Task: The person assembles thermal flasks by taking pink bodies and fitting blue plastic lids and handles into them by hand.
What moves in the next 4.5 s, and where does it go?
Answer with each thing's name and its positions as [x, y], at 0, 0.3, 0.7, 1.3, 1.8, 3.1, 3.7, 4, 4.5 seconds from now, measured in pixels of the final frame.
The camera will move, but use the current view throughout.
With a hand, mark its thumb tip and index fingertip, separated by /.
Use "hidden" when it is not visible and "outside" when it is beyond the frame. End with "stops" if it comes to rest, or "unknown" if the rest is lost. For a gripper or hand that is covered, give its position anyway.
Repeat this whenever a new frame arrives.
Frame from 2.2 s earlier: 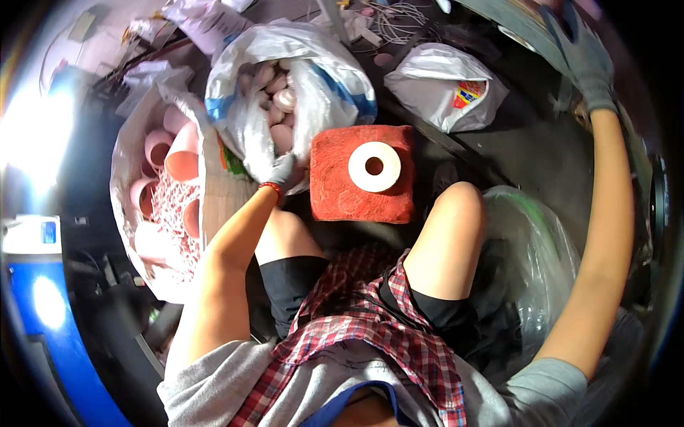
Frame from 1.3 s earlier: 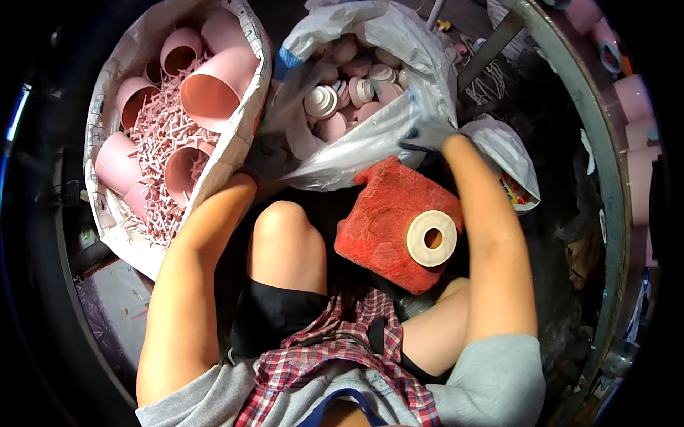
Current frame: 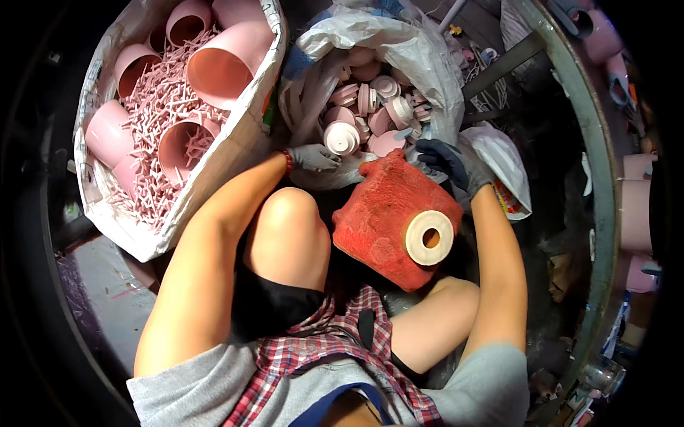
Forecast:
white plastic bag of stoppers: [372, 98] [355, 106] stops
pink flask body: [144, 273] [144, 273] [144, 273] [132, 243] [161, 350] [313, 371] [309, 327] [314, 328] [327, 333]
left hand: [335, 168]/[342, 169] [237, 175]/[259, 167] [126, 270]/[131, 273] [136, 249]/[138, 243] [139, 334]/[134, 329] [266, 368]/[289, 324] [232, 270]/[278, 226] [244, 289]/[278, 229] [266, 371]/[348, 275]
right hand: [433, 148]/[422, 144] [470, 156]/[471, 138] [425, 239]/[415, 203] [371, 286]/[365, 256] [279, 372]/[261, 369] unknown

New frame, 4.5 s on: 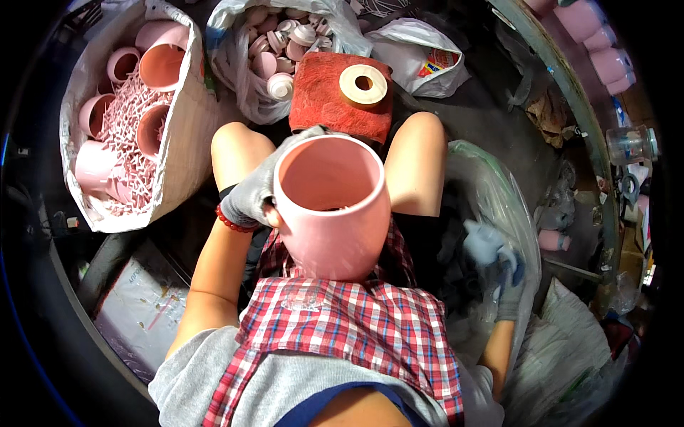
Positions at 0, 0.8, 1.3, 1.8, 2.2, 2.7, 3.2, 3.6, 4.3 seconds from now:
roll of tape: [363, 83] [363, 83] [363, 83] [363, 83] [363, 83] [367, 88] [354, 16] [388, 13] [374, 85]
pink flask body: [332, 208] [330, 267] [333, 267] [334, 267] [334, 259] [314, 148] [352, 113] [336, 105] [380, 30]
blue flask top with handle: [486, 243] [369, 189] [362, 189] [354, 182] [330, 176] [283, 85] [356, 71] [339, 56] outside
left hand: [276, 231]/[315, 136] [280, 230]/[346, 157] [287, 225]/[351, 168] [353, 224]/[348, 127] [329, 212]/[307, 130] [302, 133]/[249, 46] [362, 102]/[320, 29] [341, 108]/[305, 50] [289, 52]/[290, 49]
right hand: [501, 264]/[511, 248] [494, 220]/[464, 159] [458, 210]/[446, 164] [430, 194]/[415, 157] [413, 159]/[398, 128] [357, 100]/[368, 63] [358, 43]/outside [384, 28]/[397, 3] [424, 32]/[399, 23]

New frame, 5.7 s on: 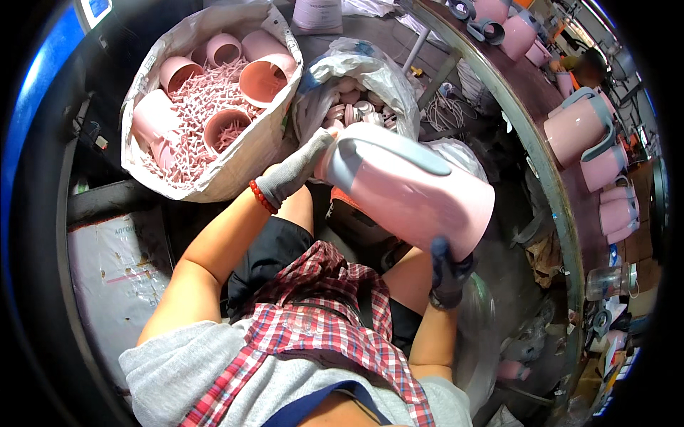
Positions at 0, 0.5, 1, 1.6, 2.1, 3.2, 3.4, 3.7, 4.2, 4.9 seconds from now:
pink flask body: [422, 203] [430, 206] [405, 218] [409, 220] [414, 195] [377, 254] [351, 310] [319, 293] [555, 151] [578, 137]
blue flask top with handle: [344, 157] [330, 174] [364, 187] [354, 181] [339, 156] [354, 259] [357, 283] [359, 253] [605, 131] [600, 123]
pink flask stopper: [325, 149] [322, 138] [334, 182] [324, 171] [312, 140] [320, 251] [323, 283] [300, 256] [621, 120] [610, 120]
pink flask body: hidden hidden hidden hidden [143, 249] [143, 249] [143, 249] [143, 249] [146, 243] [113, 245]
left hand: [326, 134]/[344, 137] [311, 133]/[335, 133] [339, 197]/[342, 126] [313, 196]/[336, 120] [313, 141]/[319, 100] [349, 370]/[396, 359] [310, 311]/[388, 250] [300, 282]/[332, 195] [204, 169]/[193, 154] [182, 164]/[177, 158]
right hand: [433, 246]/[448, 225] [416, 271]/[451, 238] [457, 227]/[448, 218] [475, 220]/[455, 197] [470, 228]/[479, 196] [383, 234]/[371, 225] [391, 220]/[381, 210] [390, 289]/[380, 258] [605, 171]/[600, 158] [562, 112]/[577, 113]

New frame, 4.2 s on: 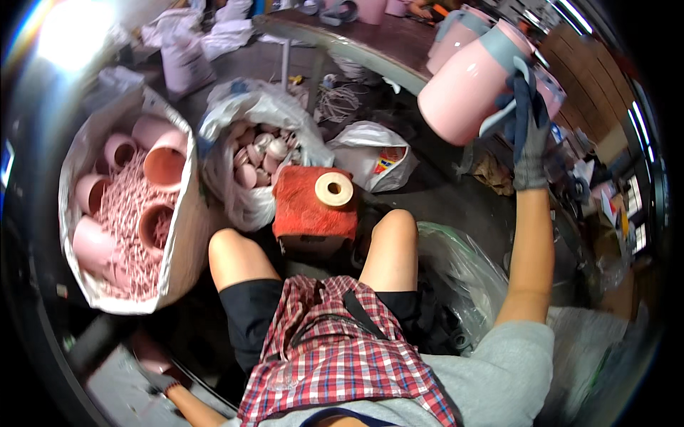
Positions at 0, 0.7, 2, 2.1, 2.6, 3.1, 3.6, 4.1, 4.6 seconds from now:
pink flask body: [465, 94] [484, 68] [478, 74] stops
pink flask body: [150, 350] [123, 364] [242, 322] [251, 319] [256, 320] [231, 317] [290, 296] [311, 302] [325, 329]
blue flask top with handle: hidden hidden hidden hidden hidden hidden hidden [378, 221] [326, 278]
left hand: [167, 261]/[150, 251] [145, 264]/[138, 260] [197, 322]/[207, 308] [192, 299]/[207, 283] [213, 278]/[236, 259] [167, 278]/[212, 276] [259, 306]/[260, 237] [275, 318]/[306, 236] [276, 317]/[317, 266]
right hand: [519, 88]/[508, 80] [459, 55]/[473, 48] [353, 178]/[348, 174] [355, 164]/[352, 156] [434, 266]/[436, 255] [420, 349]/[423, 339] [435, 333]/[440, 328] [443, 234]/[424, 208] [387, 271]/[368, 245]

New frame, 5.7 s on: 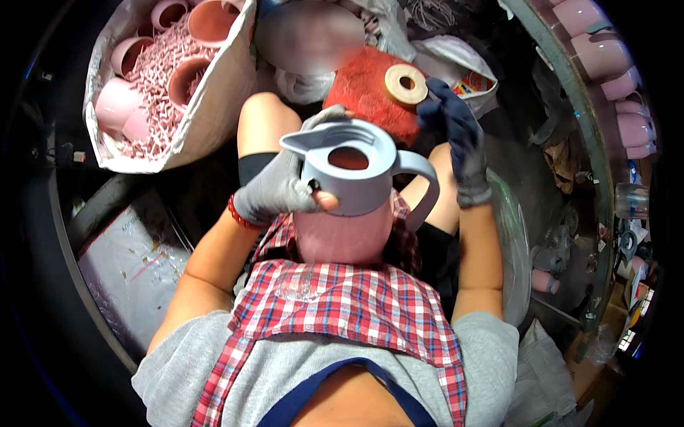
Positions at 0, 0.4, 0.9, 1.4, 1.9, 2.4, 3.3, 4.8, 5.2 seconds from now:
roll of tape: [406, 83] [396, 86] outside [443, 36] [405, 88] stops
pink flask body: [344, 233] [347, 145] [388, 100] [359, 91] [380, 30] [454, 40] [419, 52] [433, 95] [387, 161]
blue flask top with handle: [348, 165] [327, 63] [413, 47] [344, 31] outside outside [346, 27] [341, 81] [362, 81]
pink flask stopper: hidden hidden hidden hidden hidden hidden [322, 29] [285, 65] [320, 52]
left hand: [338, 212]/[346, 110] [335, 119]/[311, 18] [407, 89]/[388, 11] [354, 76]/[332, 33] [323, 9]/[319, 6] [344, 33]/[351, 37] [314, 18]/[322, 25] [303, 83]/[303, 23] [402, 314]/[433, 312]
right hand: [445, 112]/[430, 90] [385, 93]/[402, 63] [484, 1]/outside [433, 48]/[450, 31] [437, 46]/[422, 34] [491, 56]/[481, 53] [459, 70]/[460, 59] [484, 119]/[501, 94] [386, 138]/[378, 140]

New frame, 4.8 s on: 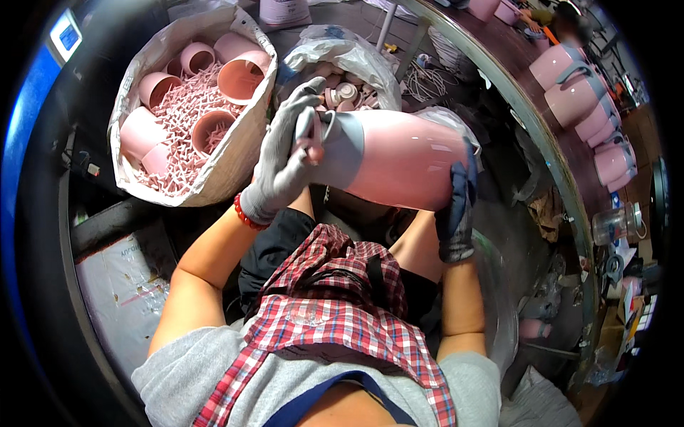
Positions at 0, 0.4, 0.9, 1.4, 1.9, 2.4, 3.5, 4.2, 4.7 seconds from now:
pink flask body: [411, 160] [378, 219] [385, 198] [576, 119] [582, 114] [570, 113] stops
blue flask top with handle: [342, 149] [354, 151] [365, 152] [613, 91] [607, 95] [588, 101] stops
pink flask stopper: [314, 139] [338, 135] [373, 129] [616, 84] [617, 100] [615, 102] hidden hidden hidden
pink flask body: hidden hidden hidden hidden hidden hidden [156, 237] [181, 188] [284, 222]
left hand: [321, 151]/[321, 106] [388, 315]/[411, 311] [359, 162]/[392, 103] [348, 107]/[351, 79] [289, 150]/[293, 143] [263, 147]/[267, 136] [144, 238]/[148, 246] [126, 206]/[147, 185] [277, 213]/[264, 202]
right hand: [451, 176]/[466, 153] [375, 197]/[368, 199] [436, 202]/[421, 183] [611, 158]/[609, 149] [610, 135]/[619, 135] [528, 75]/[545, 68] [387, 164]/[378, 153] [225, 212]/[254, 197] [313, 199]/[321, 206]

